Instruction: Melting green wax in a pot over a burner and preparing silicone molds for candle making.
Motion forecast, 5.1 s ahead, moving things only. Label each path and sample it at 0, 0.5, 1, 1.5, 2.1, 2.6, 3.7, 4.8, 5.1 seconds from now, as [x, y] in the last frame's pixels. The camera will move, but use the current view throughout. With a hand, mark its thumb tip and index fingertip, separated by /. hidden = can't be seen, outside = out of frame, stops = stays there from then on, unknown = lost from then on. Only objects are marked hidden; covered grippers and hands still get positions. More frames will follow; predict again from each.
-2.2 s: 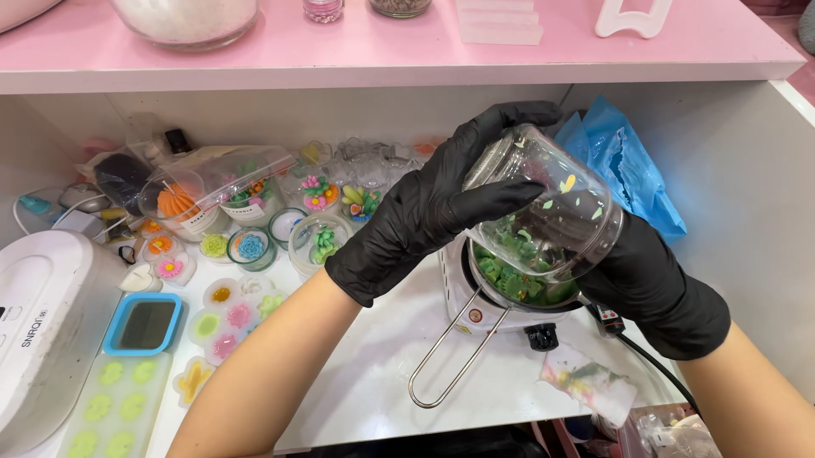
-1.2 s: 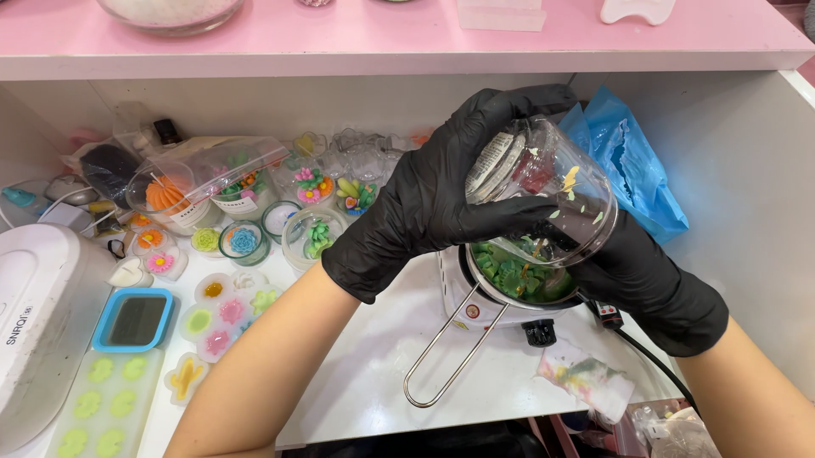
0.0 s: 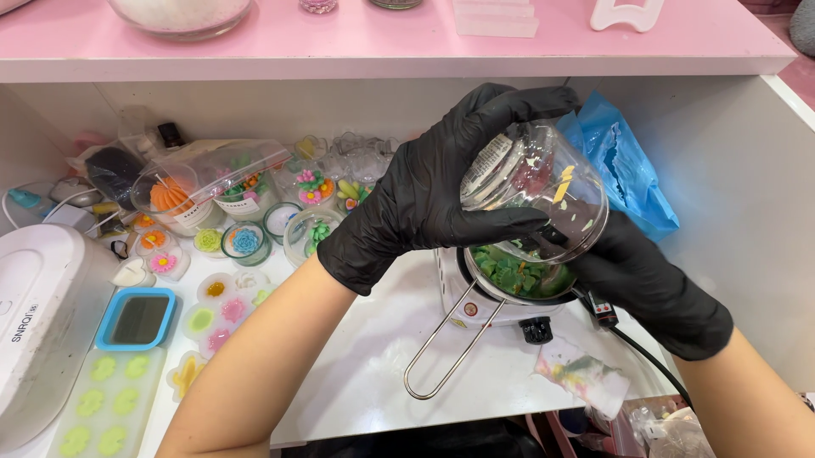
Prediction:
clear plastic jar: [535, 190] [544, 198] [541, 194] [549, 199] [546, 199] [523, 186] [528, 196] [518, 184] [516, 184]
left hand: [540, 225]/[550, 106] [538, 209]/[541, 115] [532, 202]/[535, 110] [540, 211]/[541, 116] [537, 210]/[540, 118] [513, 197]/[507, 103] [516, 223]/[518, 115] [512, 208]/[510, 107] [511, 208]/[513, 106]
right hand: [545, 246]/[534, 214] [555, 235]/[542, 225] [554, 229]/[534, 224] [555, 222]/[540, 204] [549, 226]/[537, 206] [555, 225]/[537, 182] [595, 198]/[557, 172] [560, 247]/[567, 240] [570, 236]/[572, 229]

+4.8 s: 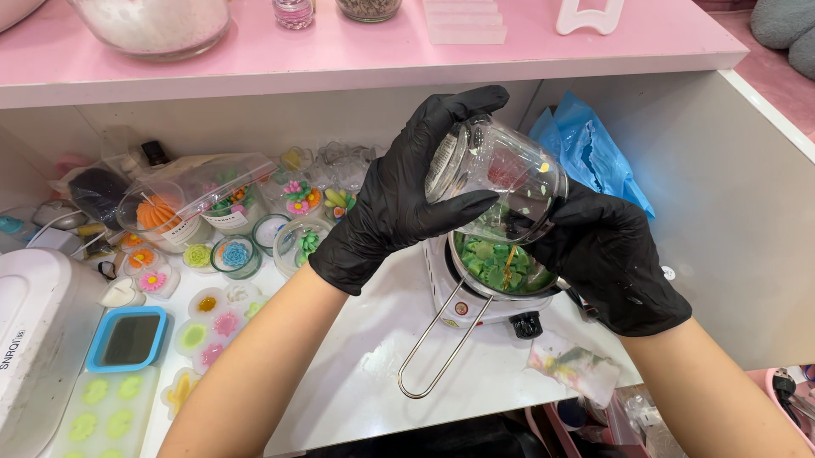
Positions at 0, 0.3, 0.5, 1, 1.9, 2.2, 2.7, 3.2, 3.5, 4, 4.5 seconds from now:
clear plastic jar: [498, 178] [497, 178] [497, 182] [493, 179] [483, 181] [474, 175] [467, 175] [480, 184] [479, 183] [477, 185] [473, 186]
left hand: [494, 202]/[486, 104] [493, 202]/[489, 103] [494, 204]/[490, 106] [488, 204]/[479, 103] [479, 210]/[465, 111] [467, 207]/[453, 109] [460, 203]/[444, 107] [477, 215]/[465, 112] [477, 214]/[462, 111] stops
right hand: [544, 240]/[551, 232] [554, 228]/[555, 221] [548, 236]/[553, 226] [558, 207]/[553, 190] [544, 178]/[527, 165] [541, 181]/[524, 190] [547, 184]/[525, 191] [547, 179]/[522, 174] [547, 179]/[517, 171] [547, 178]/[524, 179] [540, 182]/[515, 179]

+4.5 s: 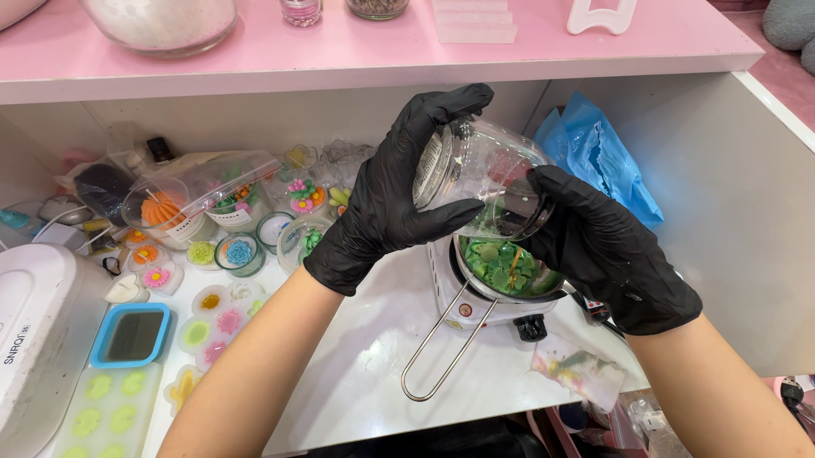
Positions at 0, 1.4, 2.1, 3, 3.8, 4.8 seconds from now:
clear plastic jar: [484, 177] [483, 177] [482, 179] [455, 153] [513, 177] [532, 174]
left hand: [483, 207]/[471, 101] [482, 209]/[470, 102] [477, 208]/[467, 102] [447, 159]/[428, 74] [517, 218]/[531, 97] [525, 210]/[555, 87]
right hand: [551, 175]/[525, 172] [544, 174]/[513, 165] [550, 179]/[528, 178] [530, 227]/[519, 204] [509, 245]/[506, 186] [530, 246]/[528, 192]

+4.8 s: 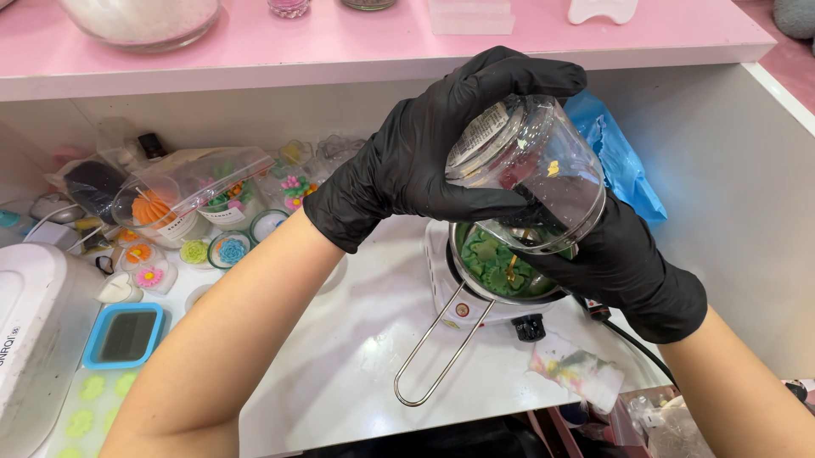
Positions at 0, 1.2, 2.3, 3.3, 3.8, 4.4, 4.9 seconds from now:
clear plastic jar: [527, 173] [522, 175] [524, 183] [518, 197] [515, 197] [520, 205] [510, 177]
left hand: [521, 209]/[550, 87] [512, 219]/[541, 94] [513, 225]/[548, 112] [492, 262]/[554, 139] [489, 267]/[560, 148] [488, 279]/[566, 157] [501, 217]/[529, 99]
right hand: [526, 246]/[524, 192] [518, 249]/[512, 180] [505, 249]/[496, 199] [526, 241]/[526, 181] [515, 264]/[508, 206] [533, 278]/[520, 223] [536, 263]/[518, 224]

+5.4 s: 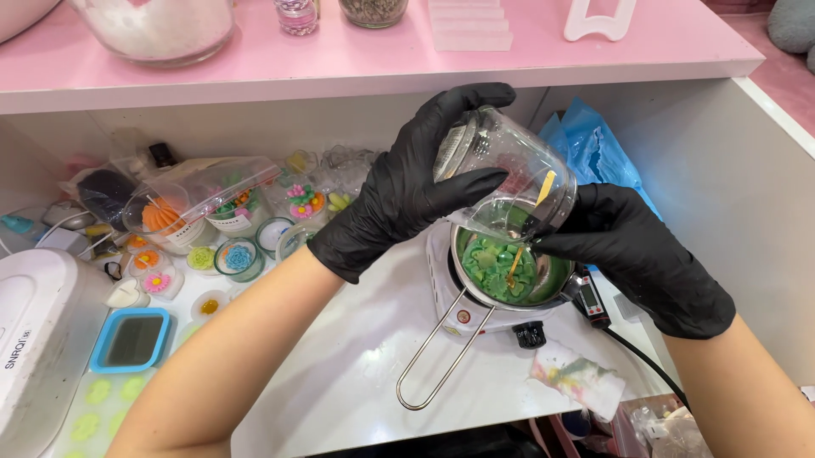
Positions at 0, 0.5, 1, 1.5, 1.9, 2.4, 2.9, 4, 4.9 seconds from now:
clear plastic jar: [506, 173] [475, 170] [470, 171] [485, 165] [532, 197] [539, 198] [535, 198] [496, 189] [521, 207]
left hand: [502, 184]/[498, 98] [448, 137]/[445, 113] [423, 139]/[441, 114] [411, 119]/[447, 109] [491, 146]/[501, 136] [499, 147]/[510, 129] [493, 148]/[510, 131] [450, 145]/[469, 127] [499, 172]/[502, 138]
right hand: [544, 244]/[535, 225] [530, 253]/[521, 238] [531, 252]/[524, 233] [572, 186]/[555, 173] [504, 254]/[493, 153] [515, 263]/[491, 181] [534, 284]/[510, 177] [604, 216]/[584, 227] [508, 225]/[489, 168]

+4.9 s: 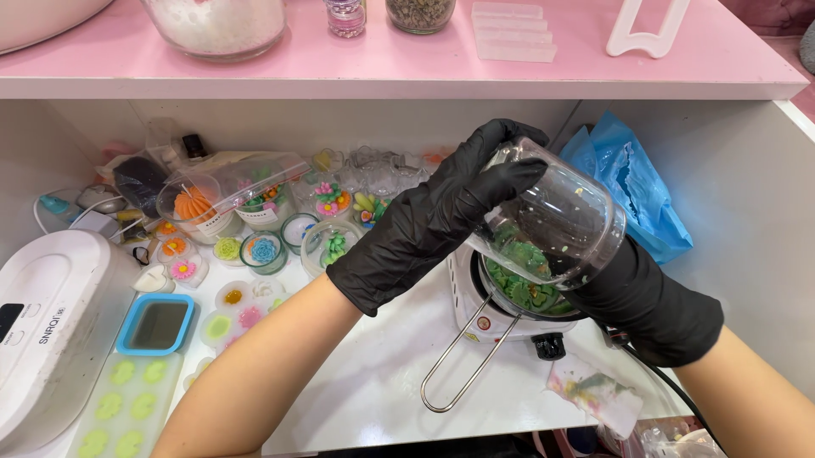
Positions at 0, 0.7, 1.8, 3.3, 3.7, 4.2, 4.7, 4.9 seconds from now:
clear plastic jar: [550, 214] [555, 216] [553, 211] [535, 206] [552, 210] [548, 211] [546, 213] [549, 219]
left hand: [530, 177]/[534, 142] [543, 188]/[555, 148] [540, 176]/[553, 147] [543, 211]/[555, 122] [560, 236]/[587, 129] [547, 242]/[580, 130] [540, 247]/[577, 140] [533, 262]/[582, 150]
right hand: [534, 231]/[517, 172] [550, 259]/[544, 219] [547, 224]/[529, 189] [553, 245]/[540, 222] [553, 243]/[552, 203] [550, 258]/[545, 212] [556, 258]/[549, 211] [556, 268]/[546, 222]

